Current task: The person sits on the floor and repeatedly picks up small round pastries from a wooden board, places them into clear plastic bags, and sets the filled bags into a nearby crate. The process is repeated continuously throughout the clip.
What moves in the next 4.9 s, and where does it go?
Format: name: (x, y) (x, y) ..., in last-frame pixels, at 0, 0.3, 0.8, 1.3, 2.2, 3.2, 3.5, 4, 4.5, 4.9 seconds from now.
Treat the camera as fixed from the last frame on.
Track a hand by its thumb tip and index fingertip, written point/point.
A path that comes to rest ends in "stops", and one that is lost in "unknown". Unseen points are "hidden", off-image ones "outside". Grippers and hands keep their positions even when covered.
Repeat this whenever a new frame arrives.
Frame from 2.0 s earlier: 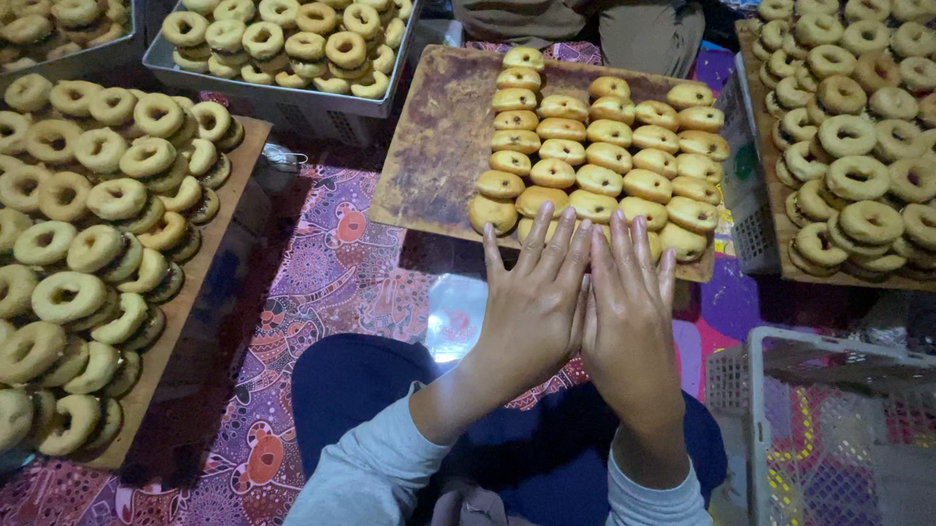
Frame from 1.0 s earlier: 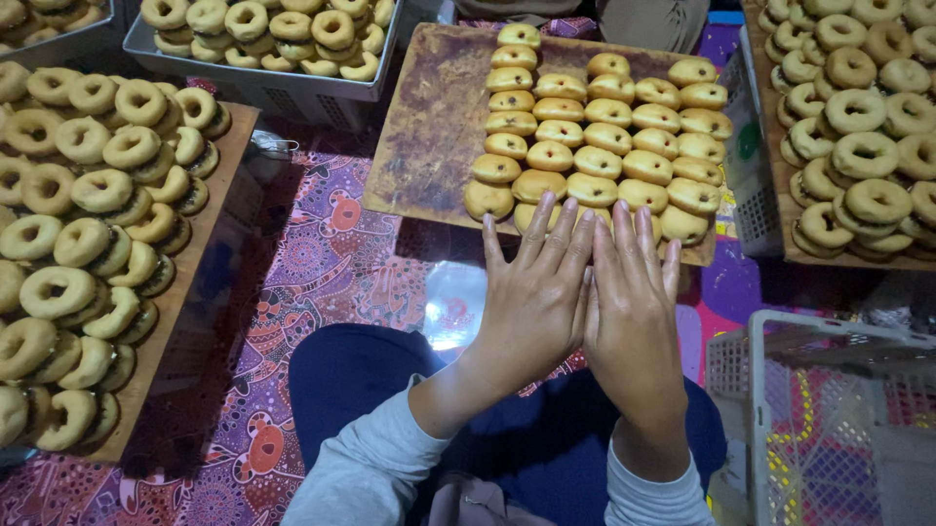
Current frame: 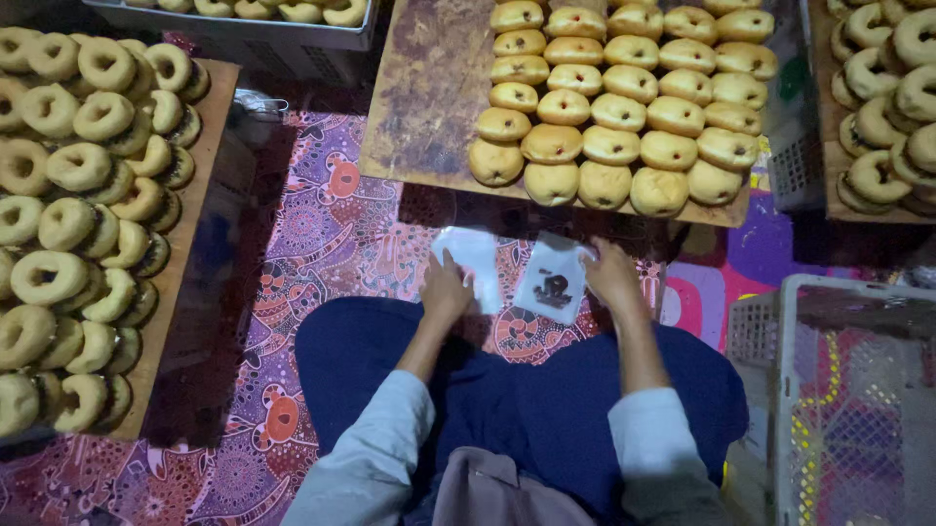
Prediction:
round filled pastry: (604, 186) (604, 186) (604, 186) (604, 186) (611, 202) (414, 279) (363, 368) (367, 359) (364, 352) (371, 356)
clear plastic bag with dark logo: (551, 281) (551, 281) (536, 279) (539, 262) (547, 202) (400, 282) (342, 353) (344, 346) (343, 339) (344, 333)
left hand: (471, 276)/(442, 247) (474, 278)/(450, 258) (523, 267)/(523, 262) (523, 231)/(513, 205) (509, 141)/(532, 139) (411, 307)/(413, 296) (325, 327)/(334, 320) (317, 335)/(326, 325) (313, 343)/(322, 332) (330, 346)/(333, 334)
right hand: (576, 256)/(596, 235) (563, 270)/(596, 243) (537, 281)/(559, 246) (552, 245)/(550, 231) (597, 204)/(645, 192) (426, 299)/(423, 270) (351, 342)/(355, 330) (385, 296)/(378, 278) (404, 314)/(404, 297) (339, 348)/(323, 321)

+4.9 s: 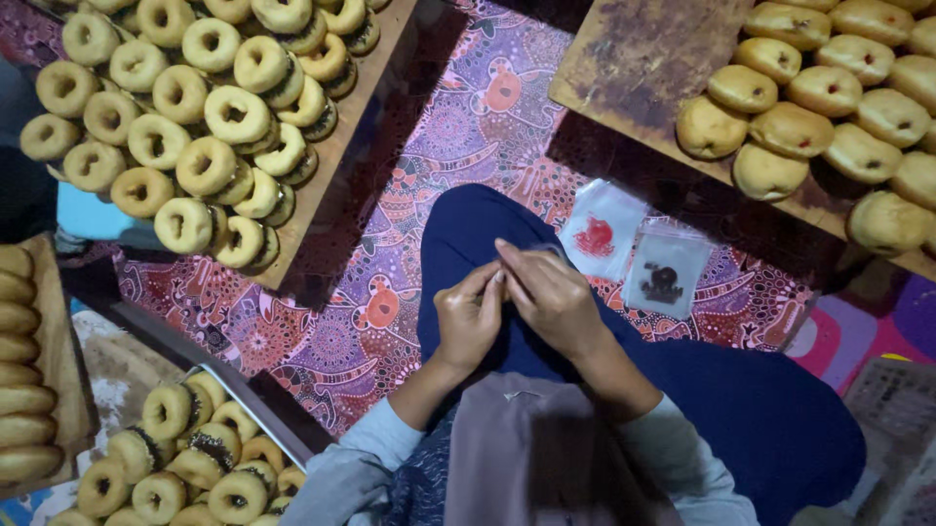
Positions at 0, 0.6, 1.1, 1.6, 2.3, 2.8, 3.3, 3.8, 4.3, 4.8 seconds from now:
round filled pastry: (505, 282) (501, 285) (511, 260) (513, 218) (519, 257) (732, 298) (733, 303) (735, 309) stops
round filled pastry: (861, 153) (861, 153) (861, 153) (861, 153) (861, 153) (861, 153) (861, 153) (861, 153) (859, 220) (758, 225)
clear plastic bag with dark logo: (524, 263) (504, 277) (510, 256) (511, 216) (517, 257) (732, 299) (734, 304) (735, 310) stops
clear plastic bag with dark logo: (665, 275) (665, 275) (665, 275) (665, 275) (665, 275) (667, 274) (724, 253) (752, 216) (697, 162) (746, 162)
left hand: (498, 270)/(502, 257) (437, 243)/(463, 237) (460, 217)/(488, 225) (481, 218)/(482, 217) (494, 271)/(491, 276) (651, 254)/(653, 248) (695, 221)/(696, 193) (752, 166)/(733, 160) (685, 126)/(696, 125) (718, 131)/(726, 123)
right hand: (509, 275)/(506, 244) (519, 281)/(508, 262) (549, 232)/(518, 229) (544, 182)/(534, 204) (561, 256)/(558, 258) (751, 263)/(793, 263) (741, 263)/(763, 240) (791, 212)/(799, 216) (846, 232)/(897, 218) (733, 251)/(797, 220)

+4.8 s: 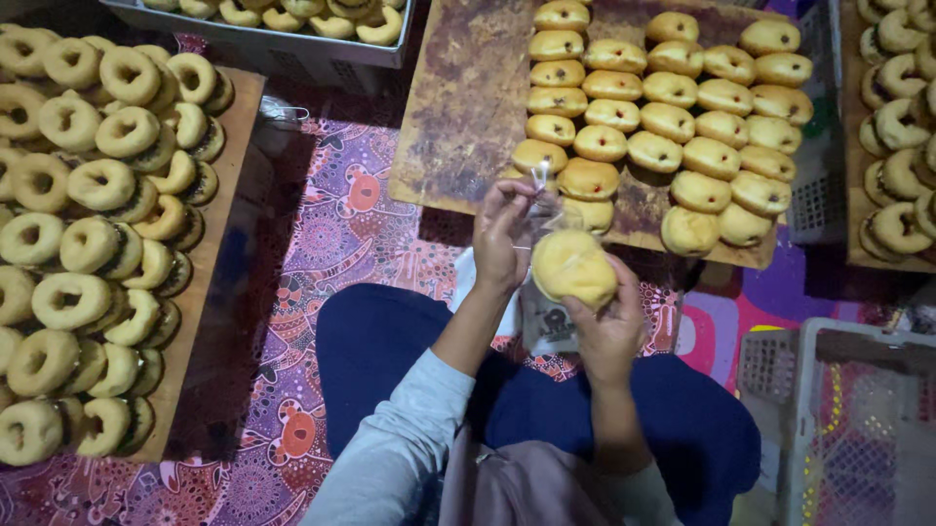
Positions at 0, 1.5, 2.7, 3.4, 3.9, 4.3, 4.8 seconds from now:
round filled pastry: (573, 269) (546, 275) (381, 389) (414, 383) (398, 340) (488, 332) (617, 313)
clear plastic bag with dark logo: (547, 222) (546, 282) (376, 382) (413, 378) (397, 340) (488, 332) (617, 313)
left hand: (523, 200)/(526, 193) (513, 217)/(513, 204) (352, 358)/(357, 347) (339, 351)/(366, 336) (357, 362)/(364, 367) (460, 344)/(457, 344) (541, 310)/(544, 305)
right hand: (563, 294)/(602, 257) (540, 306)/(578, 273) (356, 377)/(343, 360) (429, 361)/(417, 342) (427, 335)/(416, 333) (511, 324)/(510, 324) (625, 286)/(653, 283)

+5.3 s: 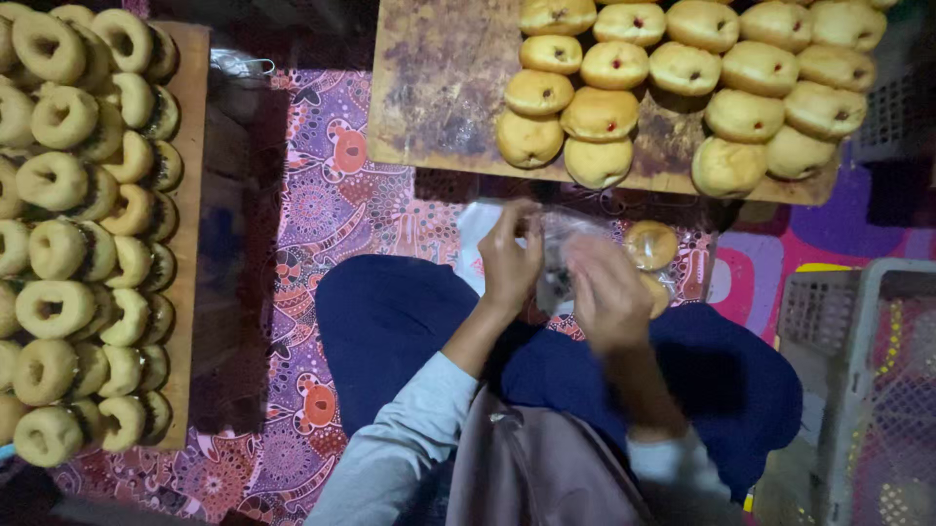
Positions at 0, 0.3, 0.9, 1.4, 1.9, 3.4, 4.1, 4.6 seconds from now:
round filled pastry: (651, 244) (651, 244) (651, 244) (651, 244) (651, 244) (651, 244) (651, 244) (645, 263)
round filled pastry: (683, 69) (683, 69) (683, 69) (647, 155) (581, 135) (360, 374) (378, 342) (633, 260)
clear plastic bag with dark logo: (651, 244) (651, 244) (651, 244) (651, 244) (651, 244) (651, 244) (651, 244) (645, 263)
clear plastic bag with dark logo: (567, 251) (558, 184) (575, 107) (538, 88) (579, 120) (377, 354) (386, 335) (632, 258)
left hand: (540, 218)/(531, 189) (549, 211)/(510, 158) (562, 87)/(557, 70) (488, 72)/(541, 55) (606, 227)/(531, 167) (328, 380)/(322, 357) (349, 344)/(353, 356) (628, 225)/(615, 231)
right hand: (573, 257)/(579, 226) (562, 242)/(562, 185) (650, 113)/(667, 97) (639, 168)/(694, 132) (563, 173)/(614, 126) (412, 366)/(406, 333) (420, 322)/(428, 332) (653, 231)/(654, 235)

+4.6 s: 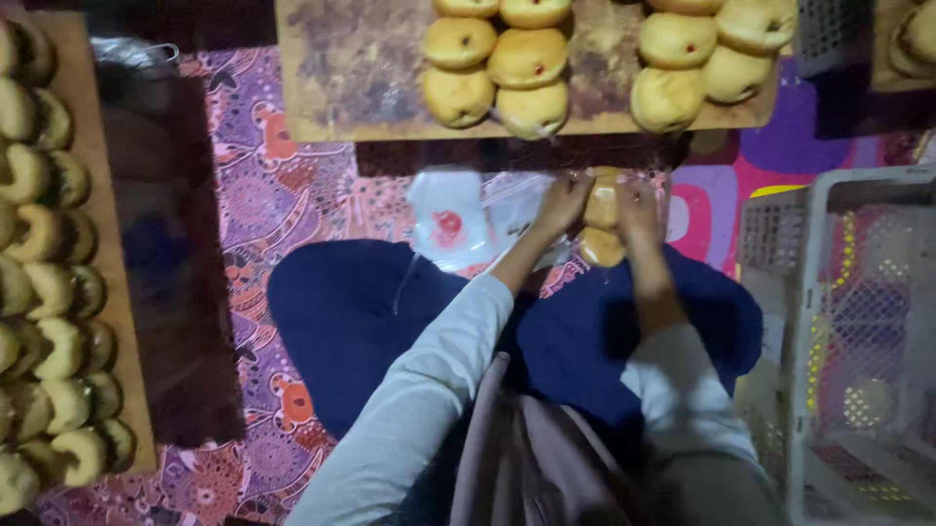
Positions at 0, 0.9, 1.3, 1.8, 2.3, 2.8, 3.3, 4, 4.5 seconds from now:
round filled pastry: (601, 245) (614, 251) (894, 434) hidden hidden hidden hidden hidden hidden
round filled pastry: (616, 208) (609, 246) (891, 429) hidden hidden hidden hidden hidden hidden
round filled pastry: (603, 203) (620, 244) (903, 430) hidden hidden hidden hidden hidden hidden
clear plastic bag with dark logo: (601, 245) (614, 251) (894, 434) hidden hidden hidden hidden hidden hidden
clear plastic bag with dark logo: (616, 208) (609, 246) (891, 429) hidden hidden hidden hidden hidden hidden
clear plastic bag with dark logo: (603, 203) (616, 244) (898, 428) hidden hidden hidden hidden hidden hidden
clear plastic bag with dark logo: (519, 216) (519, 216) (519, 216) (529, 216) (532, 248) (510, 202) (504, 140) (558, 205) (592, 218)
left hand: (593, 169)/(582, 177) (598, 253)/(598, 237) (763, 353)/(767, 304) (513, 215)/(506, 198) (540, 265)/(535, 233) (521, 226)/(522, 219) (483, 143)/(477, 134) (554, 189)/(546, 178) (565, 184)/(568, 177)
right hand: (620, 171)/(622, 175) (633, 247)/(636, 213) (795, 389)/(831, 366) (794, 415)/(805, 392) (561, 232)/(567, 208) (529, 207)/(530, 134) (546, 143)/(562, 94) (569, 173)/(572, 157) (580, 237)/(598, 182)

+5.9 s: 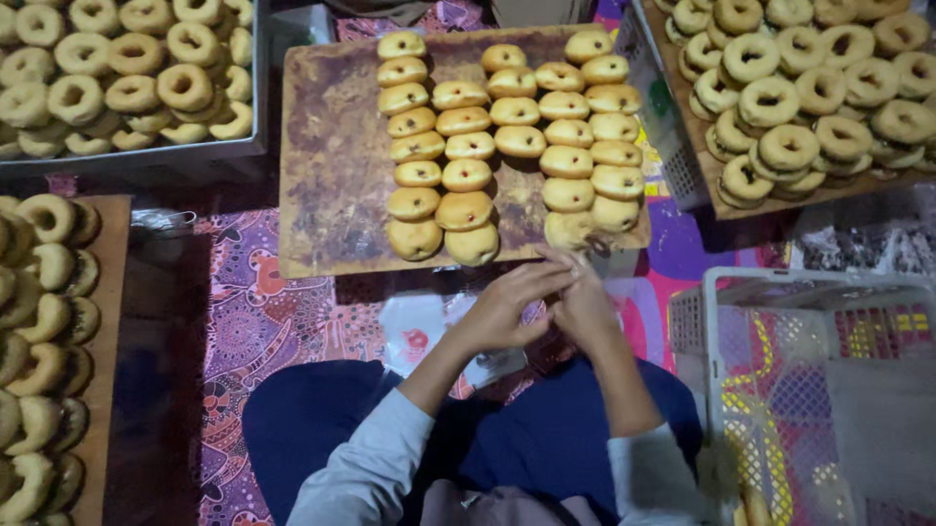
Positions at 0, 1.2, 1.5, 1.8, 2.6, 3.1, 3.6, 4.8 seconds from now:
round filled pastry: (617, 181) (617, 181) (617, 181) (617, 181) (531, 233) (484, 257) (288, 495) (299, 474)
clear plastic bag with dark logo: (582, 254) (580, 268) (567, 250) (538, 215) (525, 214) (480, 250) (280, 481) (288, 468)
left hand: (546, 312)/(567, 279) (548, 285)/(549, 279) (585, 325)/(569, 301) (540, 230)/(534, 194) (466, 198)/(498, 173) (504, 366)/(473, 296) (250, 467)/(264, 458) (258, 466)/(268, 463)
right hand: (558, 298)/(545, 253) (580, 292)/(577, 279) (565, 288)/(567, 250) (542, 275)/(541, 245) (518, 259)/(566, 210) (484, 292)/(503, 241) (275, 493)/(280, 484) (291, 434)/(285, 438)

